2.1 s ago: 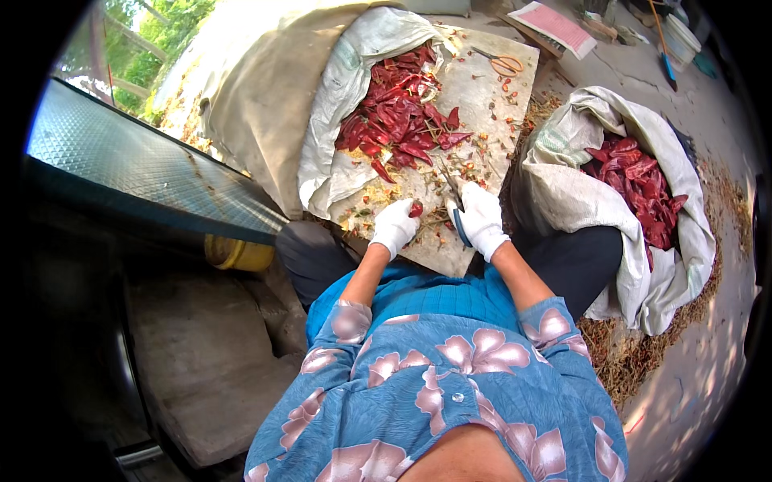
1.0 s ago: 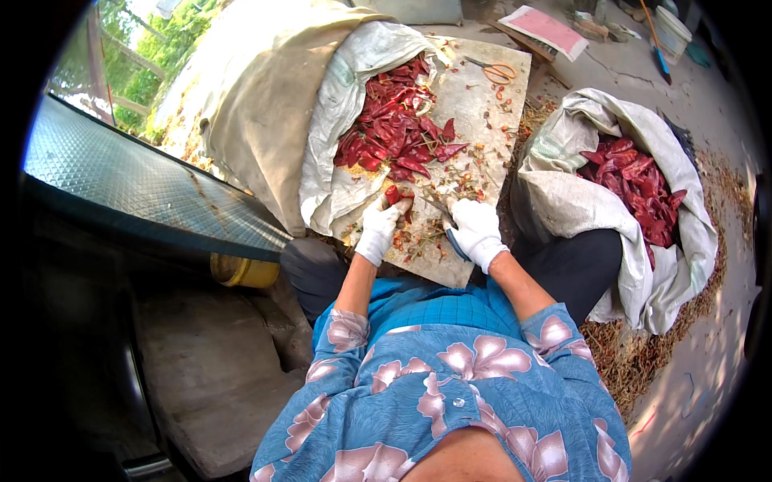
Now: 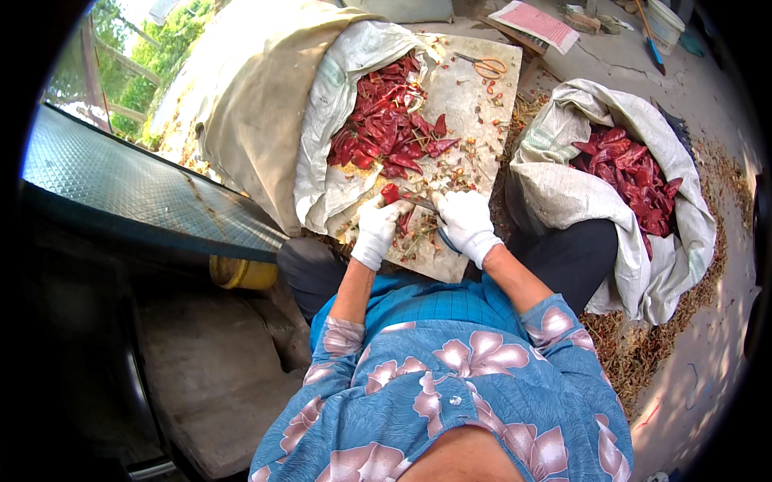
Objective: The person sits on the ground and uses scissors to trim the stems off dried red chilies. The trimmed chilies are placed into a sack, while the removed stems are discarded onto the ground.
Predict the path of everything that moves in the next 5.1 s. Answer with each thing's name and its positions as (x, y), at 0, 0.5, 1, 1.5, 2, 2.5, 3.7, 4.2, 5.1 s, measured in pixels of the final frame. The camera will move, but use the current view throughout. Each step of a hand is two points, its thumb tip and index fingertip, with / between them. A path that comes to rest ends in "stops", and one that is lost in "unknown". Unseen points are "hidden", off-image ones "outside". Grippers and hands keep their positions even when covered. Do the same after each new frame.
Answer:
scissors with blue and red handles: (433, 208) (454, 200) (472, 211) (472, 187) (438, 212) (437, 213) (449, 199) (451, 201) (437, 211)
small bunch of dried red chilies: hidden hidden hidden (396, 173) (389, 187) (404, 197) (385, 186) (393, 192) (398, 201)
left hand: (405, 204)/(407, 199) (401, 180)/(402, 184) (483, 144)/(482, 135) (404, 179)/(390, 171) (396, 206)/(389, 193) (407, 206)/(404, 192) (380, 197)/(377, 173) (390, 202)/(393, 186) (403, 200)/(399, 186)
right hand: (442, 216)/(440, 203) (442, 201)/(450, 209) (469, 179)/(462, 178) (455, 186)/(457, 186) (440, 219)/(447, 207) (437, 221)/(448, 217) (437, 205)/(428, 199) (436, 206)/(442, 202) (441, 216)/(445, 205)

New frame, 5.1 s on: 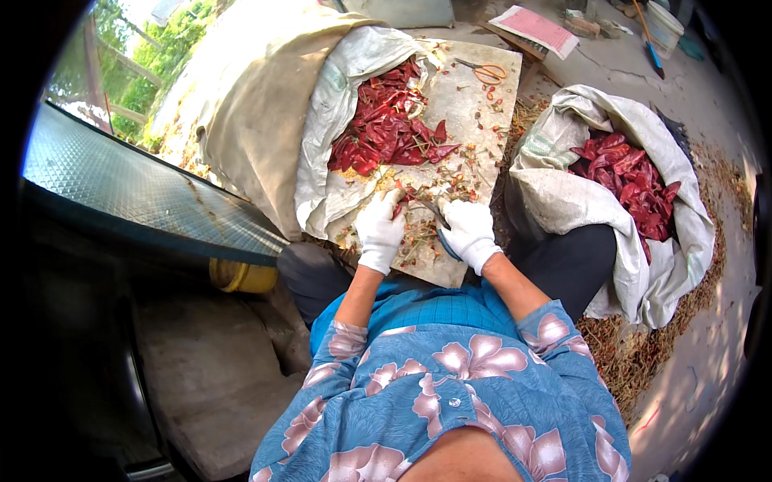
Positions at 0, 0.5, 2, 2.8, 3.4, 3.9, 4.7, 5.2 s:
scissors with blue and red handles: (438, 216) (435, 219) (440, 214) (436, 219) (453, 248) (444, 230) (470, 204) (504, 190)
small bunch of dried red chilies: (399, 206) (401, 202) (390, 210) (394, 212) (530, 141) hidden hidden hidden
left hand: (404, 204)/(400, 191) (416, 197)/(411, 188) (402, 203)/(396, 196) (410, 210)/(401, 199) (521, 127)/(524, 103) (449, 154)/(447, 130) (399, 242)/(373, 222) (488, 210)/(467, 168)
right hand: (442, 221)/(446, 210) (426, 223)/(423, 234) (450, 227)/(450, 210) (440, 227)/(446, 220) (444, 223)/(450, 216) (449, 238)/(458, 235) (467, 209)/(480, 208) (495, 189)/(506, 175)

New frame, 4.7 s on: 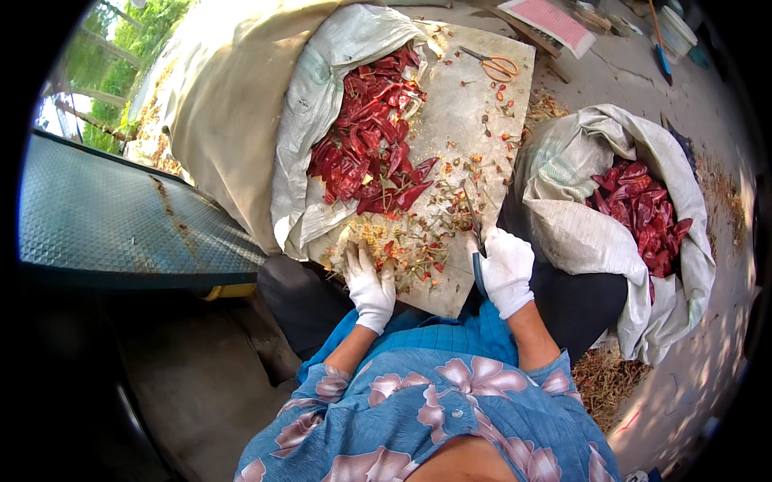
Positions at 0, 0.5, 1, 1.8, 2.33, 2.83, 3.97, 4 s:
scissors with blue and red handles: (475, 235) (520, 232) (552, 142) (520, 127) (510, 139) (505, 165) (452, 264) (453, 265)
left hand: (390, 266)/(361, 244) (491, 232)/(470, 185) (529, 133)/(517, 102) (397, 91)/(372, 66) (389, 124)/(367, 120) (420, 186)/(403, 162) (389, 283)/(391, 259) (391, 291)/(392, 265)
right hand: (471, 242)/(485, 240) (510, 231)/(523, 211) (536, 138)/(543, 127) (507, 137)/(513, 125) (501, 144)/(506, 134) (494, 171)/(500, 161) (457, 266)/(466, 259) (455, 267)/(462, 261)

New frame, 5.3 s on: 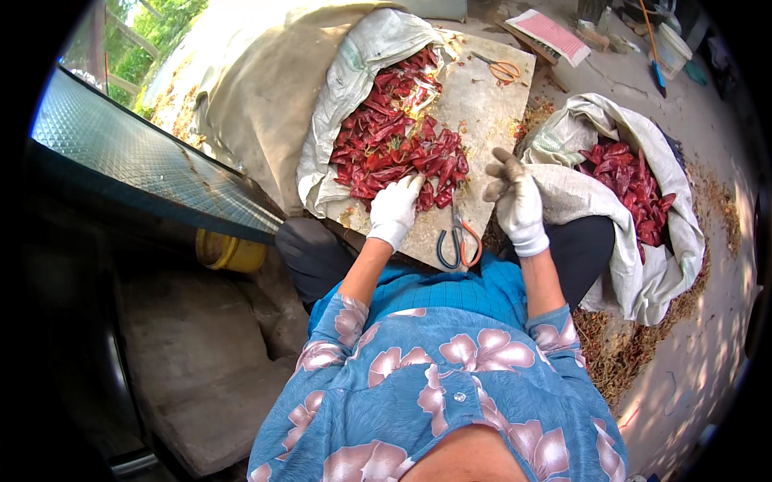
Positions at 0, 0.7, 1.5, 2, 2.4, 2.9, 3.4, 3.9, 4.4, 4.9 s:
scissors with blue and red handles: (457, 225) (455, 222) (454, 245) (446, 244) (440, 243) (435, 251) (445, 244) (442, 252) (452, 235) (452, 231)
handful of dried red chilies: hidden (411, 200) (401, 217) (403, 224) (409, 231) (414, 238) (418, 245) (414, 251) (385, 239) (436, 215)
left hand: (413, 198)/(421, 181) (412, 205)/(405, 194) (403, 226)/(395, 204) (405, 231)/(399, 210) (417, 236)/(408, 221) (413, 227)/(409, 219) (418, 239)/(419, 224) (419, 250)/(420, 235) (389, 233)/(388, 221) (429, 231)/(422, 202)
right hand: (514, 164)/(498, 153) (452, 240)/(465, 215) (448, 254)/(457, 231) (451, 254)/(456, 233) (447, 255)/(451, 238) (436, 260)/(429, 266) (445, 257)/(450, 233) (443, 264)/(453, 254) (457, 235)/(452, 225) (430, 226)/(429, 209)

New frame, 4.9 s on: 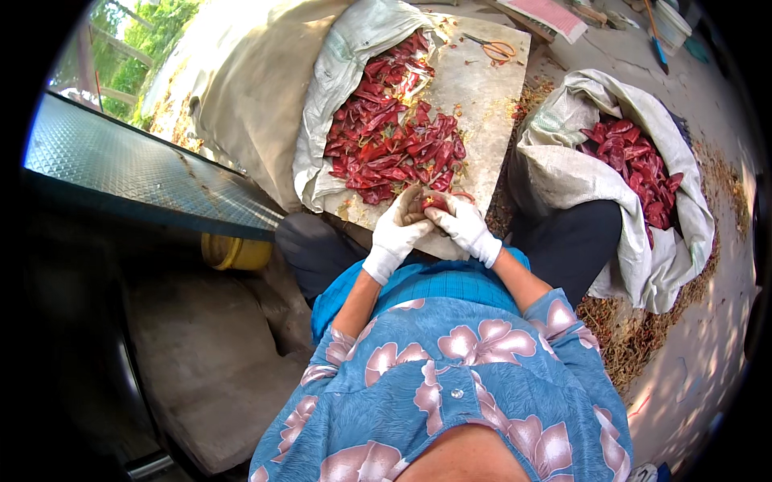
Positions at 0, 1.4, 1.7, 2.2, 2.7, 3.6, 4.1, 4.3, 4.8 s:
handful of dried red chilies: (434, 202) (437, 206) (424, 204) (494, 189) (462, 182) (495, 170) (450, 200) (445, 195) (443, 206)
dried red chili: hidden hidden hidden hidden (448, 160) (445, 181) (427, 190) (430, 189) hidden
left hand: (427, 219)/(418, 189) (434, 203)/(433, 193) (405, 196)/(414, 191) (428, 187)/(428, 161) (445, 180)/(448, 169) (440, 200)/(435, 178) (428, 199)/(420, 180) (440, 201)/(433, 172) (430, 189)/(433, 182)
right hand: (427, 214)/(427, 196) (441, 210)/(445, 204) (435, 213)/(432, 199) (500, 165)/(487, 157) (450, 198)/(460, 159) (481, 166)/(482, 164) (446, 199)/(437, 169) (440, 204)/(439, 170) (430, 217)/(428, 208)

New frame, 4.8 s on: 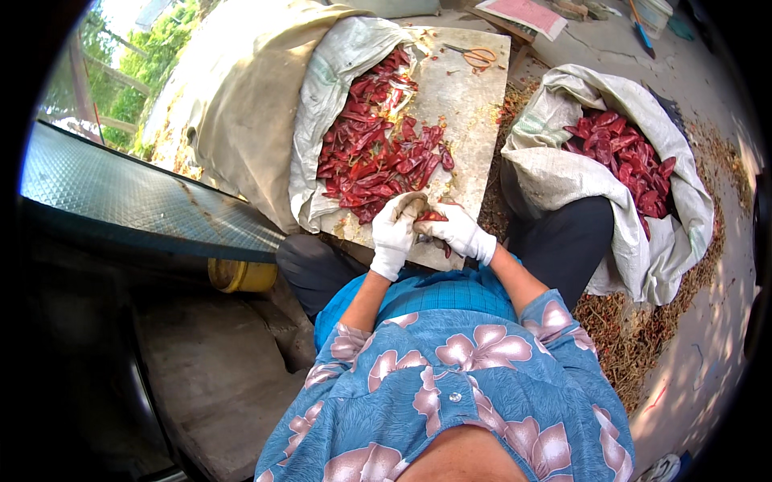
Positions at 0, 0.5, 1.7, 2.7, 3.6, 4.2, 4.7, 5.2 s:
scissors with blue and red handles: (432, 240) (432, 240) (436, 232) (433, 228) (455, 198) (443, 205) (435, 217) (430, 217)
handful of dried red chilies: (432, 218) (503, 178) hidden hidden hidden hidden hidden hidden
few dried red chilies: hidden hidden (388, 212) (396, 220) (384, 206) (391, 188) (392, 208) (391, 206)
left hand: (417, 203)/(420, 196) (379, 208)/(379, 205) (380, 206)/(384, 200) (397, 224)/(396, 211) (385, 211)/(386, 200) (402, 188)/(393, 178) (411, 210)/(400, 189) (408, 208)/(398, 191)
right hand: (419, 230)/(418, 221) (496, 175)/(500, 150) (446, 228)/(436, 213) (426, 241)/(430, 211) (444, 197)/(449, 200) (436, 212)/(450, 202) (434, 224)/(438, 202) (429, 224)/(439, 216)

